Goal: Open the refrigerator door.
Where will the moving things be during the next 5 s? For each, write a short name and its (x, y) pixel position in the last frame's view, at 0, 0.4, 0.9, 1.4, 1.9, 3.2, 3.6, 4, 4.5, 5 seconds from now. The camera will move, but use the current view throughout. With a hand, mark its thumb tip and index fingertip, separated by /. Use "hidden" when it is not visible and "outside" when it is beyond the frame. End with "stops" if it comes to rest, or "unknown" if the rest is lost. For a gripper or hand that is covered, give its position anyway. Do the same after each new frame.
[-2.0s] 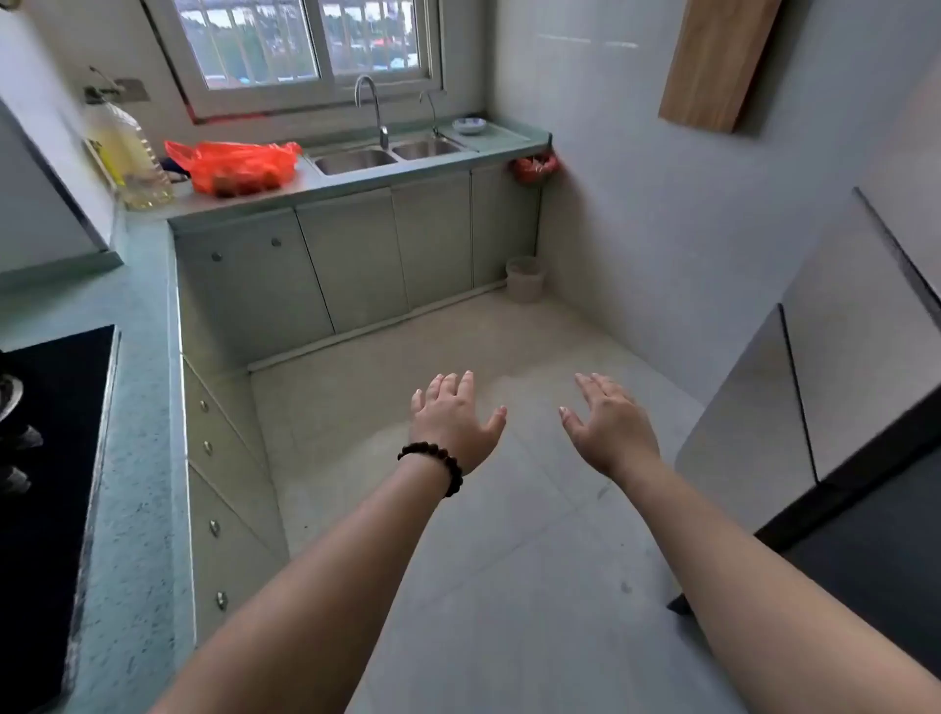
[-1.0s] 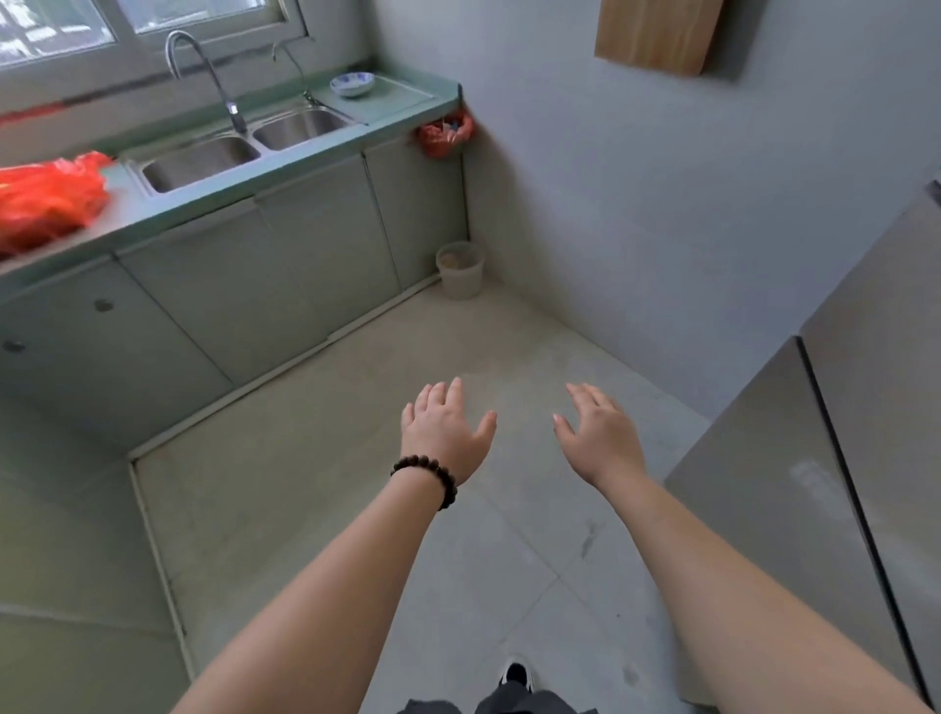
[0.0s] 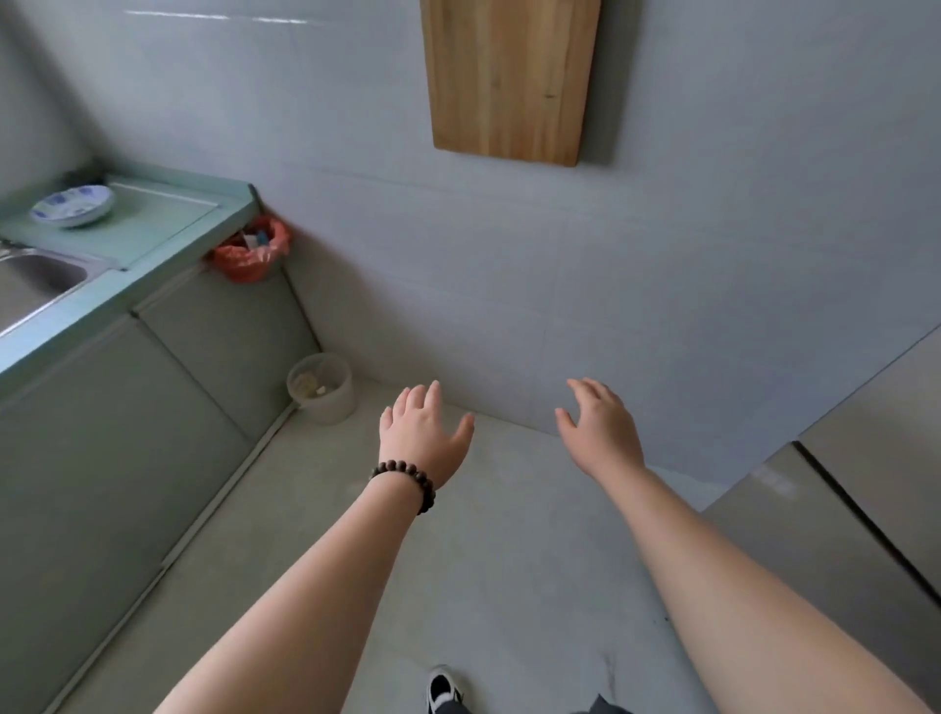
left hand: (467, 410)/(431, 377) (522, 334)/(501, 305) (669, 244)/(662, 216) (800, 223)/(815, 194) (847, 202)/(876, 179) outside outside outside unknown
right hand: (562, 407)/(575, 380) (598, 363)/(614, 344) (723, 286)/(747, 278) (852, 250)/(897, 233) outside outside unknown

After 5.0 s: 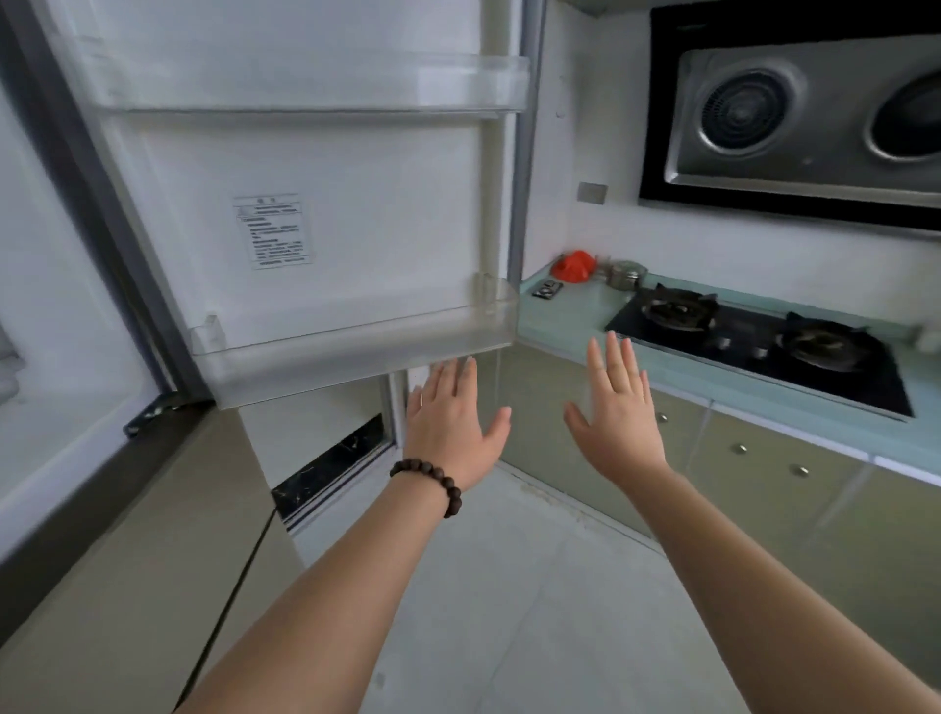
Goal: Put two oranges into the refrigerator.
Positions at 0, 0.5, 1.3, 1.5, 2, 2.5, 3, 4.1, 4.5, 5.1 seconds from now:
left hand: (502, 402)/(467, 354) (844, 570)/(813, 491) unknown
right hand: (569, 400)/(595, 338) (934, 650)/outside unknown

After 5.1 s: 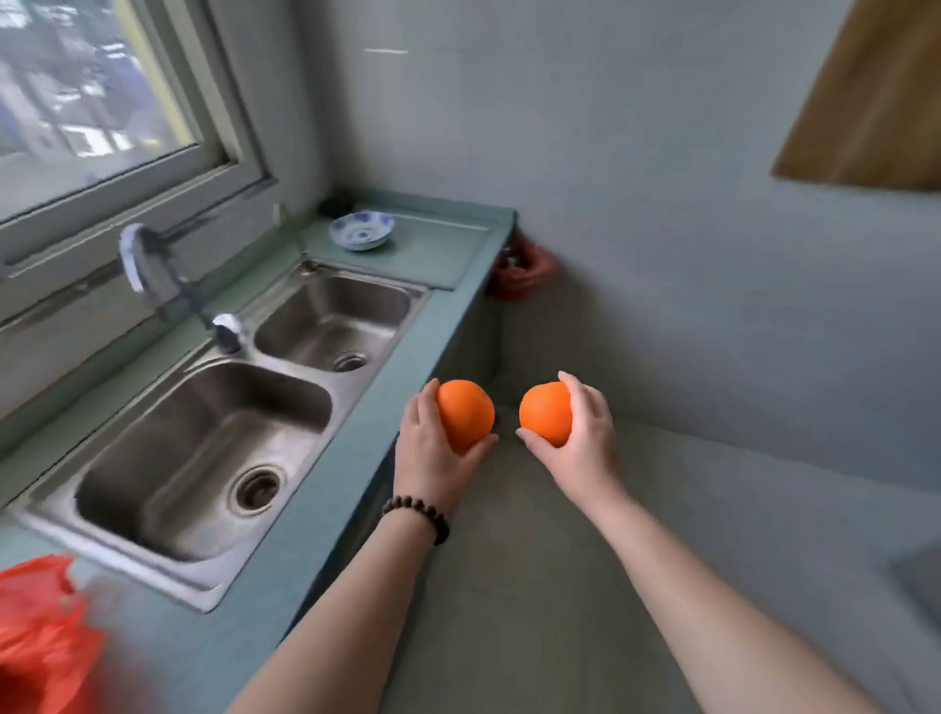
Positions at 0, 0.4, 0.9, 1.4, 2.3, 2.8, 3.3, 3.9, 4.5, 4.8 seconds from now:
orange: (463, 414) (760, 401) outside outside outside outside outside outside outside outside
orange: (547, 412) (873, 437) outside outside outside outside outside outside outside outside
left hand: (495, 437)/(435, 380) (806, 431)/(745, 362) outside outside outside outside outside outside outside outside
right hand: (519, 429)/(561, 373) (846, 442)/(920, 404) outside outside outside outside outside outside unknown

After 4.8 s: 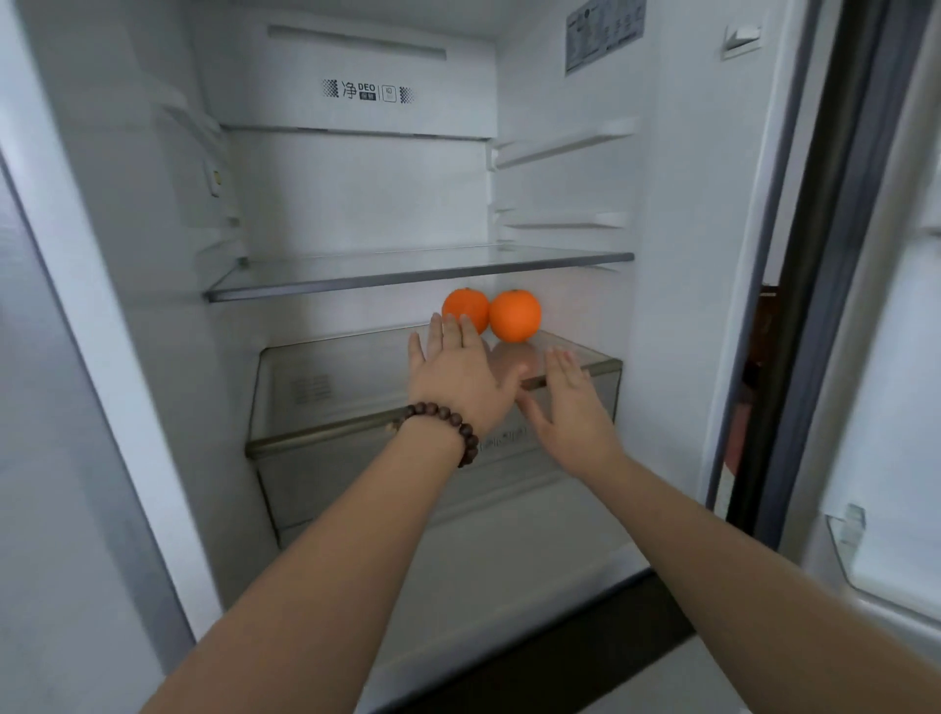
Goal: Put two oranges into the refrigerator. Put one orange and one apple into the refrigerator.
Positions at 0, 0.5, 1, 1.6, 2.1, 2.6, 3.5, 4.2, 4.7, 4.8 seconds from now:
left hand: (518, 360)/(460, 308) (764, 672)/(669, 540) unknown
right hand: (517, 388)/(549, 349) outside/(866, 629) unknown

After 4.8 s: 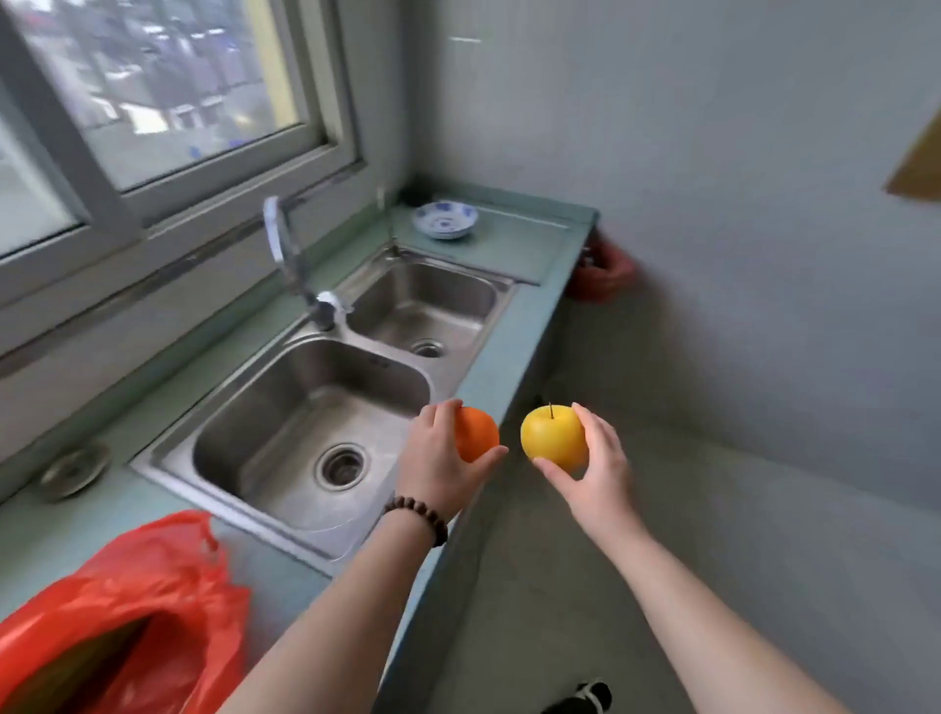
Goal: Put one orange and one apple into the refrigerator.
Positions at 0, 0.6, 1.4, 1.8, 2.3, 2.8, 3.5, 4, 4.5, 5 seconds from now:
orange: (472, 434) outside outside outside outside outside outside outside stops
yellow apple: (554, 437) outside outside outside outside hidden hidden hidden outside outside
left hand: (506, 447)/(461, 400) outside outside outside outside outside outside outside outside outside
right hand: (537, 459)/(571, 405) outside outside outside outside unknown

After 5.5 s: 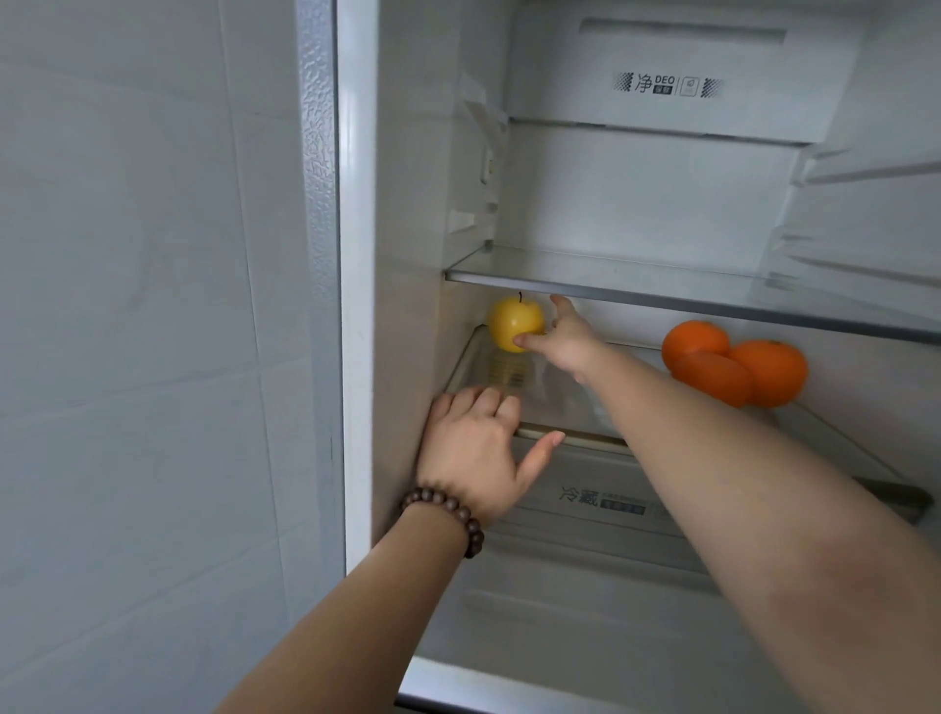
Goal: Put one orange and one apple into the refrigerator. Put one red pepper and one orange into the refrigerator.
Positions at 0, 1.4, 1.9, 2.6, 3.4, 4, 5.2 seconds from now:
yellow apple: (516, 324) (449, 349) hidden hidden hidden hidden hidden
left hand: (552, 428)/(507, 424) outside unknown
right hand: (510, 339)/(552, 296) outside unknown

